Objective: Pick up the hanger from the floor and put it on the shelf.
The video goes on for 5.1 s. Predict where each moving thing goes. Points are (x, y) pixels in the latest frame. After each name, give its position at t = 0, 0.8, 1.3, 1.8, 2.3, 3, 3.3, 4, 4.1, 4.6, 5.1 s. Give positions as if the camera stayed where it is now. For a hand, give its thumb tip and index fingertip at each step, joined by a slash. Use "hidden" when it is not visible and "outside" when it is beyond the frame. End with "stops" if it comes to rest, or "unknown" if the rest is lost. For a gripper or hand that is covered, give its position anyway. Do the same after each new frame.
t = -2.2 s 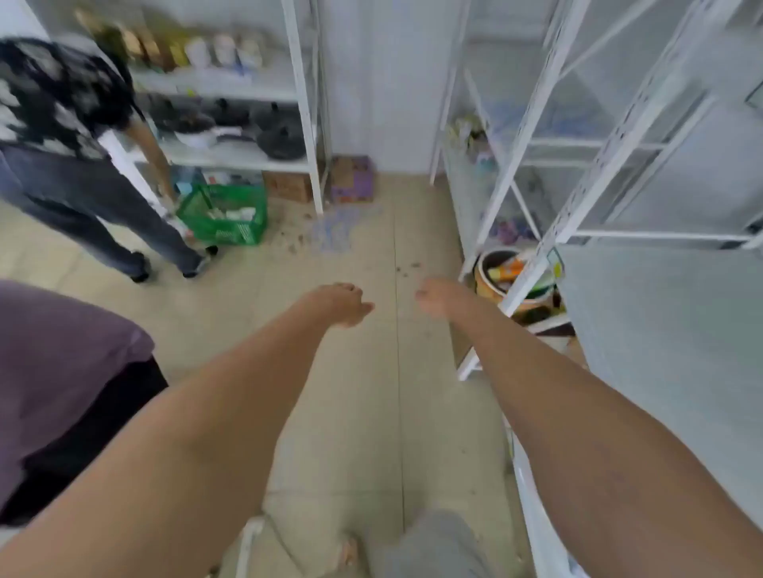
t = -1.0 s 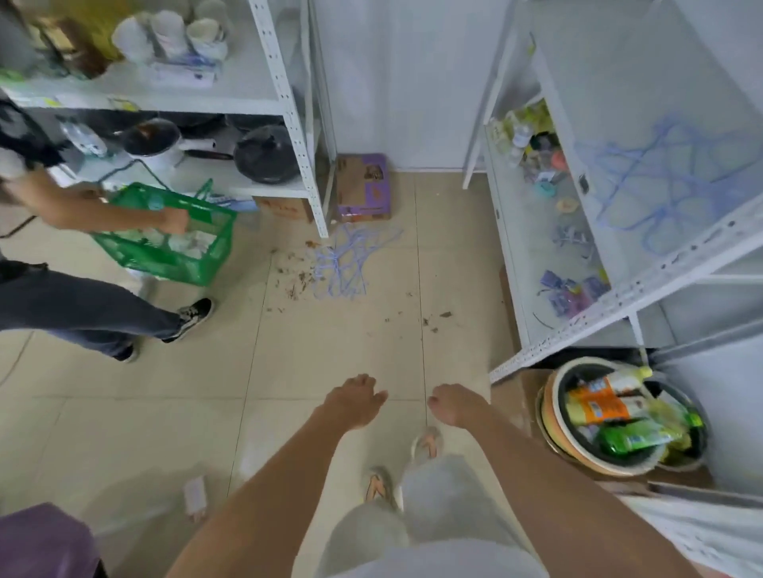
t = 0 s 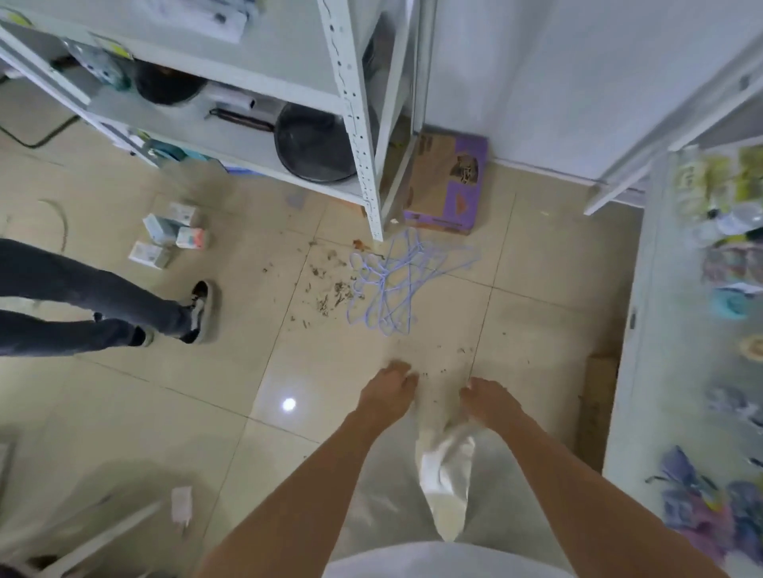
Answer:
light blue plastic hanger: hidden (386, 286) (410, 291) (400, 287) (396, 288) (369, 278) (401, 271) (639, 135) outside outside outside
light blue plastic hanger: hidden (397, 277) (420, 291) (405, 284) (398, 276) (410, 278) (432, 277) outside outside outside outside
left hand: (411, 373)/(408, 368) (374, 292)/(372, 293) (404, 296)/(408, 297) (406, 278)/(410, 281) (395, 270)/(406, 282) (366, 277)/(379, 276) (399, 268)/(411, 274) (619, 151)/(640, 203) outside outside outside
right hand: (467, 392)/(468, 399) (376, 285)/(384, 287) (401, 287)/(404, 294) (402, 267)/(400, 279) (396, 264)/(397, 274) (411, 274)/(415, 287) (430, 262)/(428, 280) outside outside outside outside

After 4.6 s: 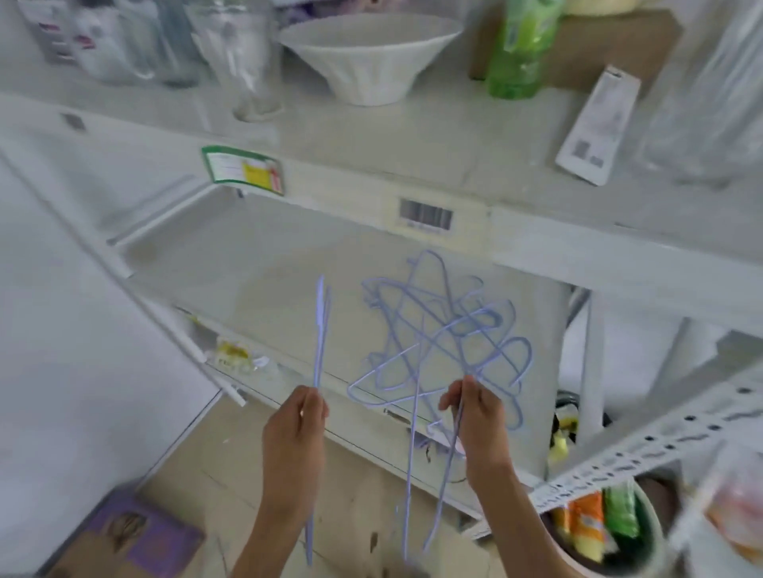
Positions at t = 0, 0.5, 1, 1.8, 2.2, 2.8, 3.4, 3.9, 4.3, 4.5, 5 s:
light blue plastic hanger: (316, 411) (377, 322) (382, 335) hidden hidden hidden hidden hidden hidden hidden hidden
light blue plastic hanger: (435, 405) (454, 370) (443, 366) hidden hidden hidden hidden hidden hidden hidden hidden
left hand: (311, 398)/(319, 423) (401, 321)/(393, 324) (395, 342)/(391, 332) outside outside outside outside outside outside outside outside
right hand: (470, 375)/(448, 399) (496, 355)/(482, 352) (448, 378)/(456, 348) outside/(221, 564) outside outside outside outside outside outside outside

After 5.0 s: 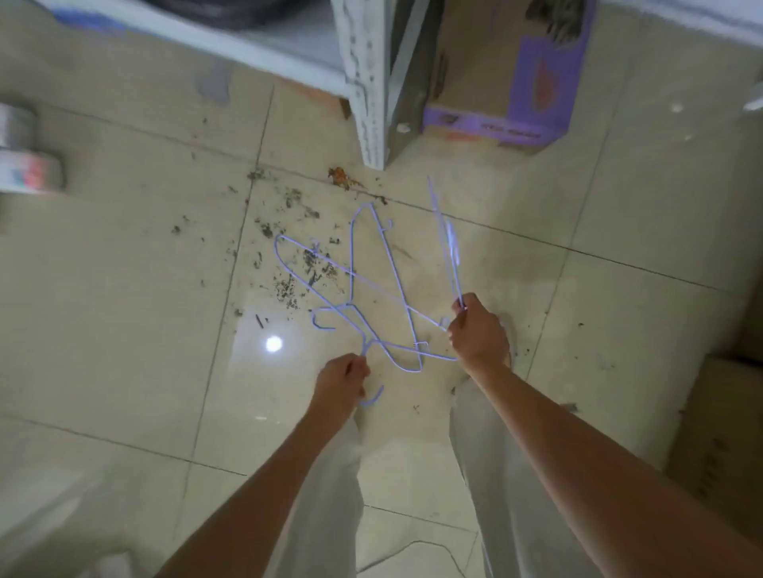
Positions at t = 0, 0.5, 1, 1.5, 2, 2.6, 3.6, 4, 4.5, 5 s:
light blue plastic hanger: (364, 312) (496, 403) hidden hidden hidden hidden hidden hidden hidden hidden
light blue plastic hanger: (452, 260) (691, 425) hidden hidden hidden hidden hidden hidden hidden hidden
left hand: (359, 364)/(367, 380) outside/(461, 499) unknown
right hand: (464, 316)/(458, 313) outside unknown

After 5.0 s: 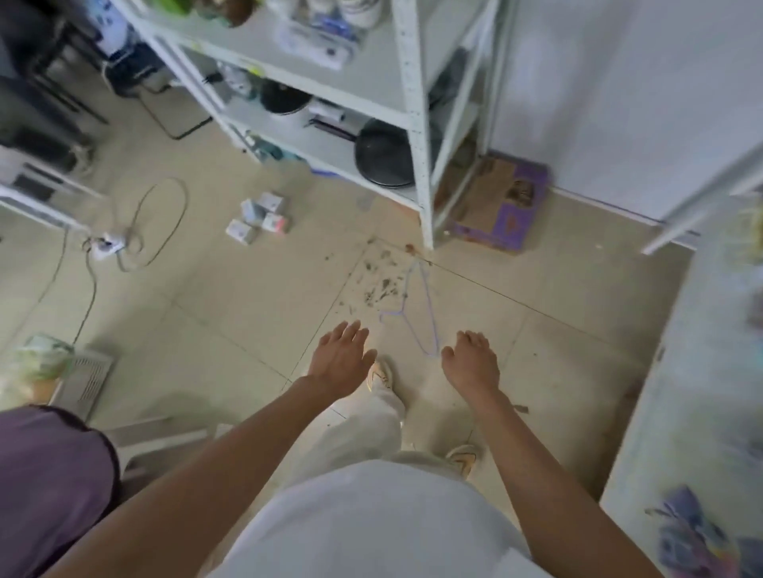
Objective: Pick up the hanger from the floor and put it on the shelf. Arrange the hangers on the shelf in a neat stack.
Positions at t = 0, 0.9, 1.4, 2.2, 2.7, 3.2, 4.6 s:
light blue plastic hanger: (417, 309) (417, 309) (416, 310) (417, 261) (630, 374) outside outside
left hand: (373, 348)/(365, 328) (384, 323)/(380, 320) (380, 318)/(378, 314) (369, 244)/(372, 247) (612, 240)/(613, 253) outside outside
right hand: (452, 346)/(464, 335) (426, 313)/(432, 315) (432, 319)/(437, 320) (438, 278)/(435, 283) (639, 435)/(626, 415) outside outside

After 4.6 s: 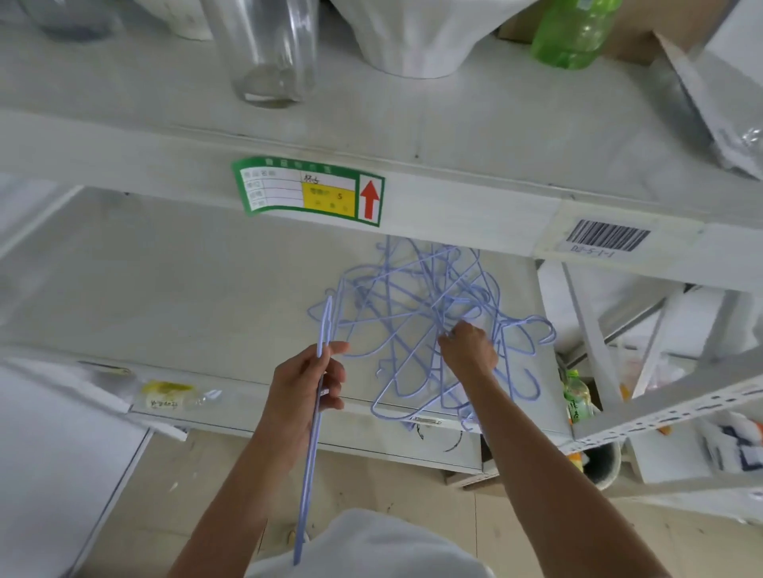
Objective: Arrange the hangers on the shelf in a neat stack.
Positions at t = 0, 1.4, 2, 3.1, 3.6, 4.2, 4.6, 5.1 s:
light blue plastic hanger: (316, 417) (311, 395) (308, 385) (316, 380) (379, 369) (426, 448) (439, 454) (471, 451)
light blue plastic hanger: (435, 346) (331, 353) (322, 373) (364, 376) (389, 374) (431, 448) (443, 456) (472, 451)
left hand: (328, 343)/(349, 347) (330, 344)/(347, 362) (321, 316)/(342, 321) (336, 344)/(345, 348) (385, 361)/(365, 359) (425, 401)/(441, 429) (435, 415)/(451, 413) (471, 393)/(477, 389)
right hand: (447, 334)/(457, 336) (333, 307)/(329, 337) (345, 379)/(338, 370) (364, 361)/(345, 371) (391, 386)/(380, 401) (479, 373)/(479, 353) (466, 453)/(444, 477) (540, 409)/(526, 449)

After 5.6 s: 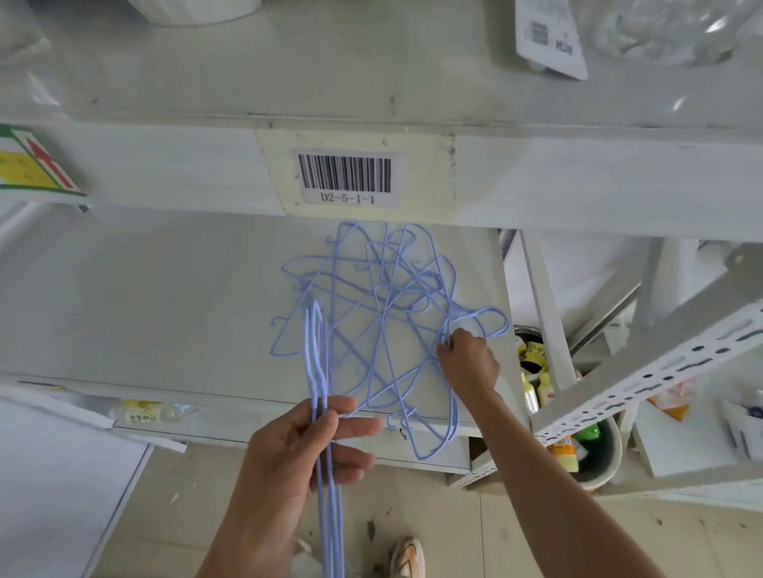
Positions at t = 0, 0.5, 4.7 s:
light blue plastic hanger: (325, 447) (313, 448) (205, 455)
light blue plastic hanger: (331, 447) (319, 447) (209, 455)
light blue plastic hanger: (417, 340) (448, 349) (202, 455)
left hand: (330, 414)/(355, 409) (311, 403)/(335, 395) (212, 432)/(232, 431)
right hand: (446, 341)/(454, 350) (485, 329)/(473, 335) (417, 297)/(422, 304)

